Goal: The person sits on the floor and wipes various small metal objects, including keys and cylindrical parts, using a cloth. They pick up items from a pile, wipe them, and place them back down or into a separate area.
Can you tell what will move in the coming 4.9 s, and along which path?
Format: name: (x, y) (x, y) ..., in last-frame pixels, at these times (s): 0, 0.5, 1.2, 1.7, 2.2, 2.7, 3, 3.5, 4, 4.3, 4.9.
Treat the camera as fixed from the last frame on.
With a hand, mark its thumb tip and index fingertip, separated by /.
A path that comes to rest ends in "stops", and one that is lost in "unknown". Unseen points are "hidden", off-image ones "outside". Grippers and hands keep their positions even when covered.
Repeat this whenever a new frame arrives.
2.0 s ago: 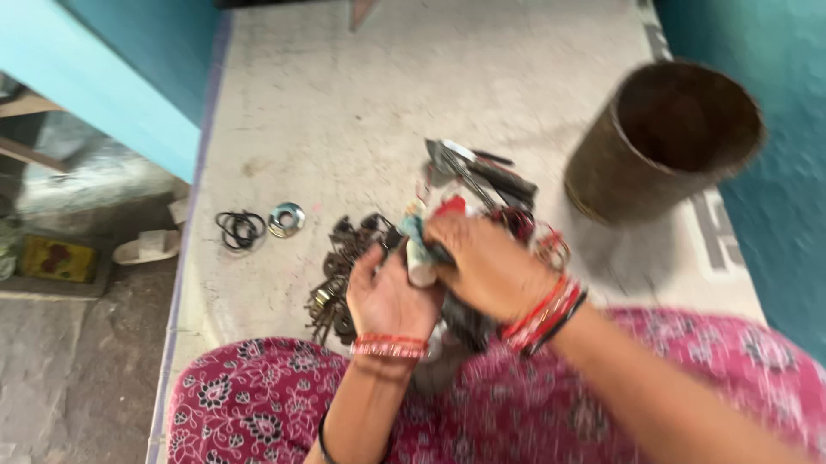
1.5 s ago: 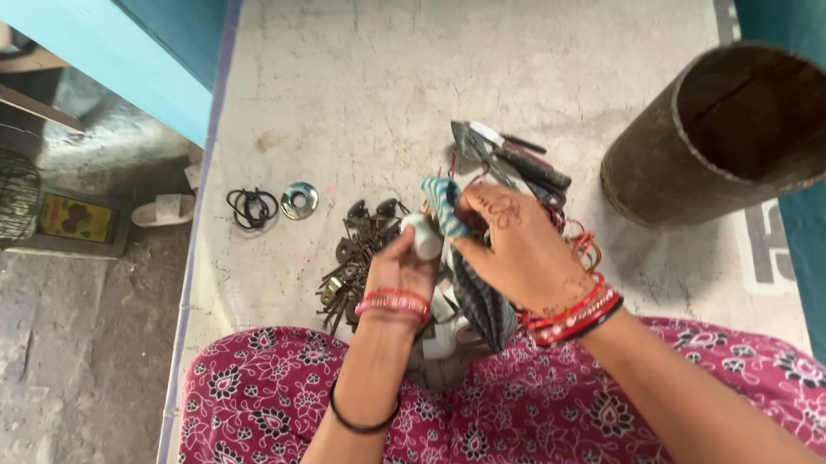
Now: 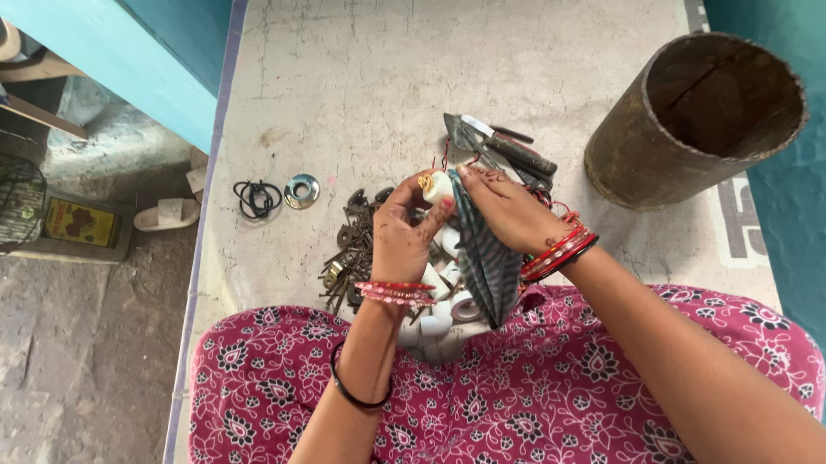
blue-grey striped cloth: (485, 258) (473, 255) (476, 274) (463, 272) (474, 276) (470, 248) (483, 271) (478, 239) (471, 246) (478, 252) (472, 270)
white cylinder with brass tip: (439, 189) (426, 195) (427, 196) (424, 192) (433, 187) (413, 188) (453, 190) (434, 202) (431, 207) (443, 211) (424, 188)
left hand: (453, 200)/(446, 178) (438, 204)/(435, 192) (431, 190)/(440, 190) (422, 189)/(439, 190) (445, 199)/(427, 172) (429, 190)/(411, 177) (467, 203)/(442, 177) (450, 216)/(436, 208) (410, 197)/(439, 194) (433, 197)/(451, 202) (423, 186)/(430, 205)
right hand: (462, 171)/(449, 169) (449, 177)/(443, 185) (444, 176)/(447, 189) (444, 174)/(421, 194) (451, 173)/(435, 197) (459, 166)/(467, 193) (467, 178)/(453, 195) (480, 150)/(479, 175) (457, 170)/(445, 168) (470, 162)/(457, 174) (446, 203)/(451, 192)

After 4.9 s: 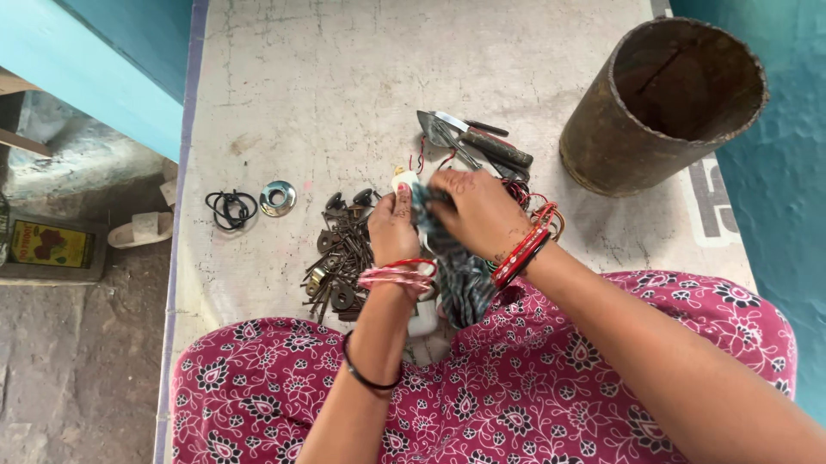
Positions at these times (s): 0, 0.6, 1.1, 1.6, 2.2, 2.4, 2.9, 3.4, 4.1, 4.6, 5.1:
blue-grey striped cloth: (458, 268) (466, 257) (462, 269) (457, 272) (459, 280) (453, 261) (452, 283) (458, 288) (452, 297) (454, 281) (466, 278)
white cylinder with brass tip: (405, 187) (425, 212) (412, 188) (411, 186) (409, 187) (402, 198) (395, 198) (391, 264) (391, 265) (405, 234) (404, 210)
left hand: (405, 186)/(413, 204) (402, 196)/(422, 195) (384, 183)/(415, 175) (387, 181)/(406, 165) (355, 188)/(408, 168) (349, 190)/(392, 173) (377, 202)/(391, 180) (376, 262)/(389, 260) (388, 264)/(391, 259) (397, 231)/(406, 229) (413, 210)/(415, 203)
right hand: (427, 202)/(432, 191) (428, 174)/(426, 162) (413, 217)/(409, 206) (415, 211)/(407, 198) (406, 231)/(388, 219) (416, 188)/(400, 174) (412, 227)/(397, 212) (422, 256)/(406, 240) (417, 270)/(404, 248) (416, 225)/(413, 205) (405, 214)/(393, 188)

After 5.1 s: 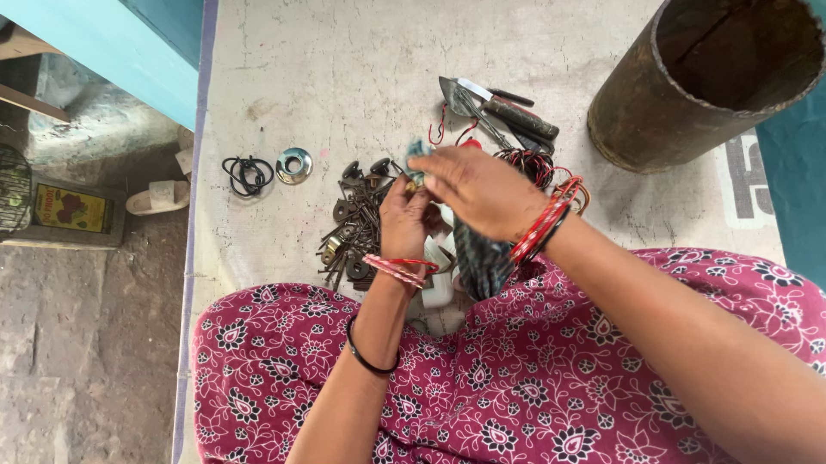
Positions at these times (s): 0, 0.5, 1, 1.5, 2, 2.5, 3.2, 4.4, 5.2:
blue-grey striped cloth: (480, 251) (481, 241) (484, 235) (474, 226) (488, 228) (486, 234) (492, 228) (496, 237) (480, 217)
white cylinder with brass tip: (418, 184) (442, 175) (447, 177) (424, 166) (439, 163) (444, 169) (444, 182) (450, 129) (380, 101)
left hand: (427, 184)/(429, 178) (438, 171)/(432, 163) (442, 180)/(445, 159) (440, 168)/(408, 138) (457, 173)/(412, 135) (462, 178)/(412, 132) (456, 184)/(430, 156) (431, 130)/(443, 125) (396, 121)/(376, 107)
right hand: (419, 185)/(408, 159) (449, 146)/(457, 163) (459, 147)/(449, 154) (466, 141)/(460, 145) (469, 144)/(475, 130) (459, 133)/(451, 148) (469, 145)/(465, 141) (457, 162)/(447, 148) (463, 157)/(450, 122)

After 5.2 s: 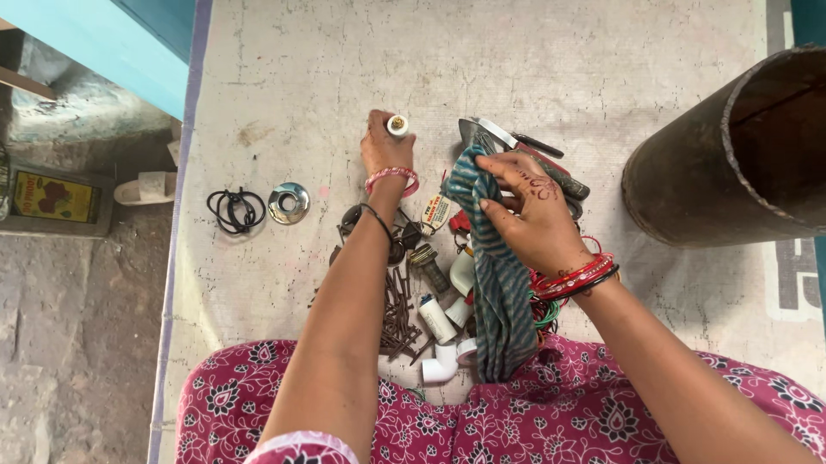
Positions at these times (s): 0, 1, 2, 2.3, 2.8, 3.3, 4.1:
blue-grey striped cloth: (497, 277) (495, 311) (498, 331) (493, 340) (492, 340) (489, 340) (494, 323)
white cylinder with brass tip: (398, 126) (409, 143) stops
small white plastic cylinder: (436, 320) (439, 326) (450, 273) (445, 300) (446, 300) (444, 308) (422, 339)
left hand: (412, 137)/(392, 120) (444, 294)/(419, 262) (431, 219)/(444, 221) (435, 235)/(450, 233) (419, 237)/(449, 244) (410, 247)/(431, 250) (387, 290)/(421, 293)
right hand: (485, 206)/(476, 164) (494, 259)/(483, 254) (464, 254)/(454, 244) (450, 300)/(445, 288) (462, 283)/(453, 275) (456, 279)/(460, 268) (440, 369)/(415, 349)

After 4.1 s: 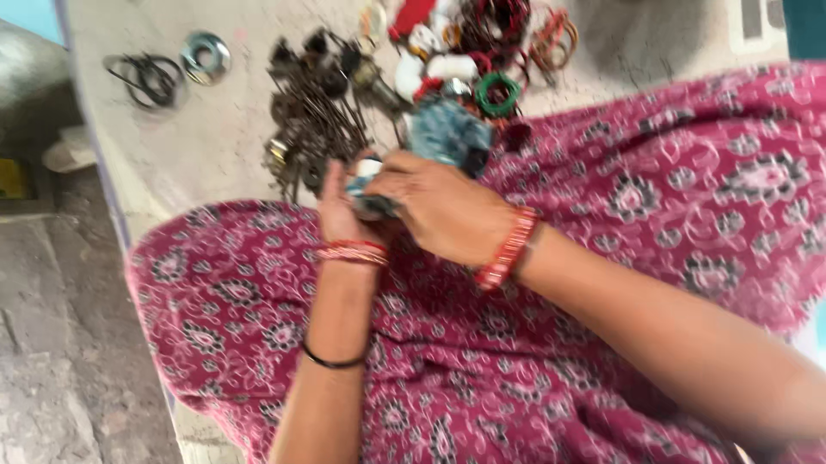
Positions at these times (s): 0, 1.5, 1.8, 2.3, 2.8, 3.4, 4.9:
blue-grey striped cloth: (443, 139) (437, 164) (438, 151) (433, 153) (434, 156) (429, 144) (434, 157)
small white plastic cylinder: (368, 178) (378, 188) (379, 205) (382, 208) (379, 208) (385, 201) (385, 213)
left hand: (331, 157)/(369, 150) (309, 175)/(378, 161) (315, 169)/(383, 166) (324, 179)/(376, 165) (314, 176)/(386, 150) (316, 178)/(387, 171) (327, 178)/(350, 141)
right hand: (400, 208)/(365, 193) (388, 234)/(366, 219) (404, 187)/(389, 171) (397, 188)/(368, 168) (396, 197)/(385, 169) (404, 172)/(401, 166) (404, 211)/(383, 193)

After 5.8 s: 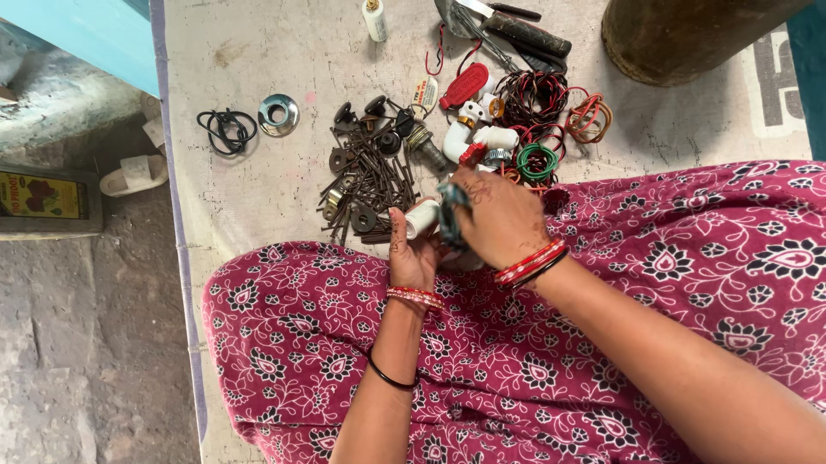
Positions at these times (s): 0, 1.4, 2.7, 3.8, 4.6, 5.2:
blue-grey striped cloth: (453, 213) (453, 228) (450, 221) (469, 196) (437, 225) (458, 204)
left hand: (390, 211)/(430, 200) (424, 224)/(439, 209) (408, 209)/(429, 202) (406, 214)/(422, 214) (417, 215)/(440, 209) (408, 216)/(427, 214)
right hand: (458, 204)/(455, 184) (463, 219)/(445, 192) (443, 231)/(430, 184) (426, 216)/(423, 185) (434, 197)/(449, 184) (442, 209)/(433, 182)

